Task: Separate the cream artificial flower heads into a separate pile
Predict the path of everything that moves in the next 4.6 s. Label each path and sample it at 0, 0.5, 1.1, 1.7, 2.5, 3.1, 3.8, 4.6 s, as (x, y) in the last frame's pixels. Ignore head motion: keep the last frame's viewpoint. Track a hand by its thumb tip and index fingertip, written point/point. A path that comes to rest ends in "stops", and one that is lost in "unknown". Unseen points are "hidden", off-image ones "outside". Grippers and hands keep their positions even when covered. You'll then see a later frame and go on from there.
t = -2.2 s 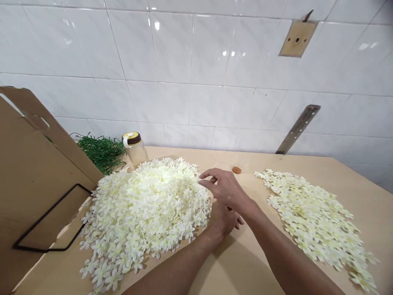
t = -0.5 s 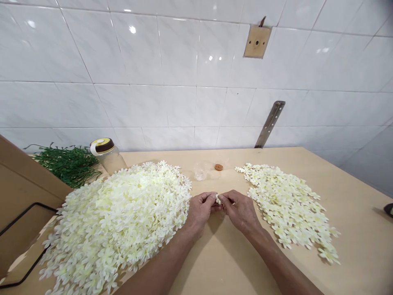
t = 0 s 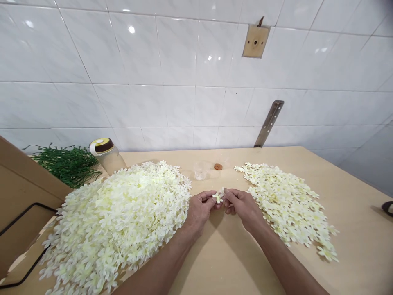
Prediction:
right hand: (224, 189)/(224, 202) (211, 191)/(208, 180) (218, 197)/(217, 199) (221, 190)/(225, 204) (218, 193)/(217, 192) (219, 197)/(218, 202) (227, 184)/(227, 191) (219, 200)/(216, 200)

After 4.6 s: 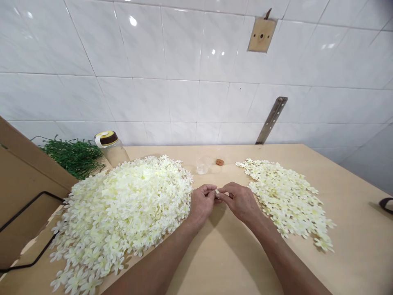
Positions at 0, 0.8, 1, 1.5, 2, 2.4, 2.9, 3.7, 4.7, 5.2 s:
right hand: (220, 193)/(217, 193) (228, 178)/(227, 183) (207, 190)/(203, 177) (220, 193)/(217, 192) (221, 190)/(219, 194) (221, 189)/(220, 192) (222, 187)/(222, 195) (221, 189)/(219, 192) (221, 187)/(226, 197) (224, 184)/(227, 196)

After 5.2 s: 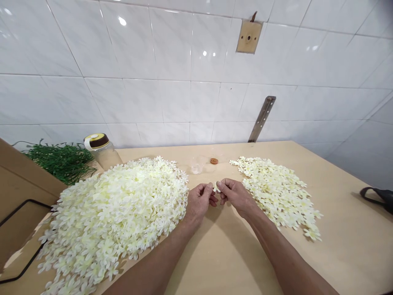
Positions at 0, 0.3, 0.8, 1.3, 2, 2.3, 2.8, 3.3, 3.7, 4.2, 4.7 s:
right hand: (217, 182)/(221, 194) (216, 184)/(215, 182) (215, 186)/(217, 195) (218, 187)/(214, 182) (215, 190)/(211, 186) (216, 187)/(217, 184) (215, 187)/(213, 188) (216, 185)/(213, 188) (215, 185)/(216, 192) (216, 184)/(217, 193) (219, 180)/(221, 189)

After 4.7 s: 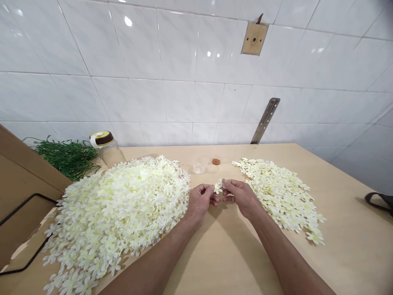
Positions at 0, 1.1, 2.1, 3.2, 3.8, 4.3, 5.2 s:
cream artificial flower head: (218, 188) (217, 192) (219, 189) (215, 187) (216, 186) (218, 198) (214, 188)
right hand: (222, 180)/(223, 190) (218, 188)/(217, 191) (221, 183)/(225, 194) (217, 185)/(218, 191) (221, 181)/(222, 191) (214, 185)/(211, 176) (217, 185)/(217, 193)

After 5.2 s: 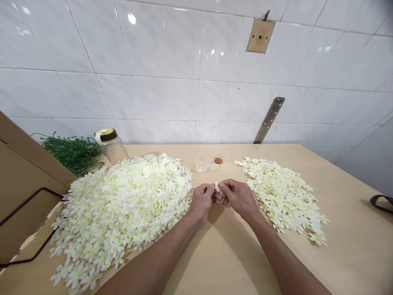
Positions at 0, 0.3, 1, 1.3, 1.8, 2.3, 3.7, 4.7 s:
left hand: (218, 183)/(217, 191) (216, 182)/(216, 190) (216, 181)/(216, 189) (217, 182)/(216, 190) (220, 184)/(218, 191) (222, 185)/(218, 191) (224, 196)/(226, 199) (223, 189)/(222, 197)
right hand: (220, 184)/(220, 191) (223, 180)/(223, 190) (233, 174)/(232, 181) (233, 181)/(233, 178) (231, 186)/(232, 180) (232, 185)/(233, 181) (184, 175)/(189, 181) (213, 178)/(213, 172)

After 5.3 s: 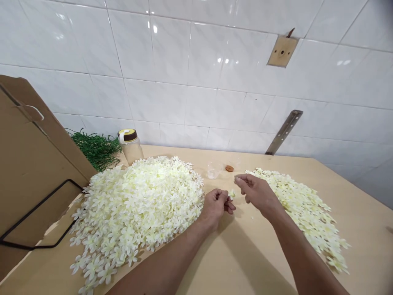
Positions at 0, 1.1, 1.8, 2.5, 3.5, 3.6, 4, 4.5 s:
cream artificial flower head: (232, 195) (239, 201) (239, 200) (235, 199) (232, 195) stops
left hand: (229, 190)/(229, 197) (238, 197)/(236, 203) (240, 200)/(235, 201) (236, 196)/(233, 200) (231, 192)/(230, 197) (232, 193)/(231, 197) (232, 194)/(231, 199) (232, 194)/(232, 201)
right hand: (234, 178)/(234, 181) (242, 197)/(242, 199) (240, 194)/(240, 198) (238, 198)/(237, 199) (236, 188)/(234, 190) (235, 192)/(233, 193) (234, 197)/(233, 195) (235, 198)/(235, 193)

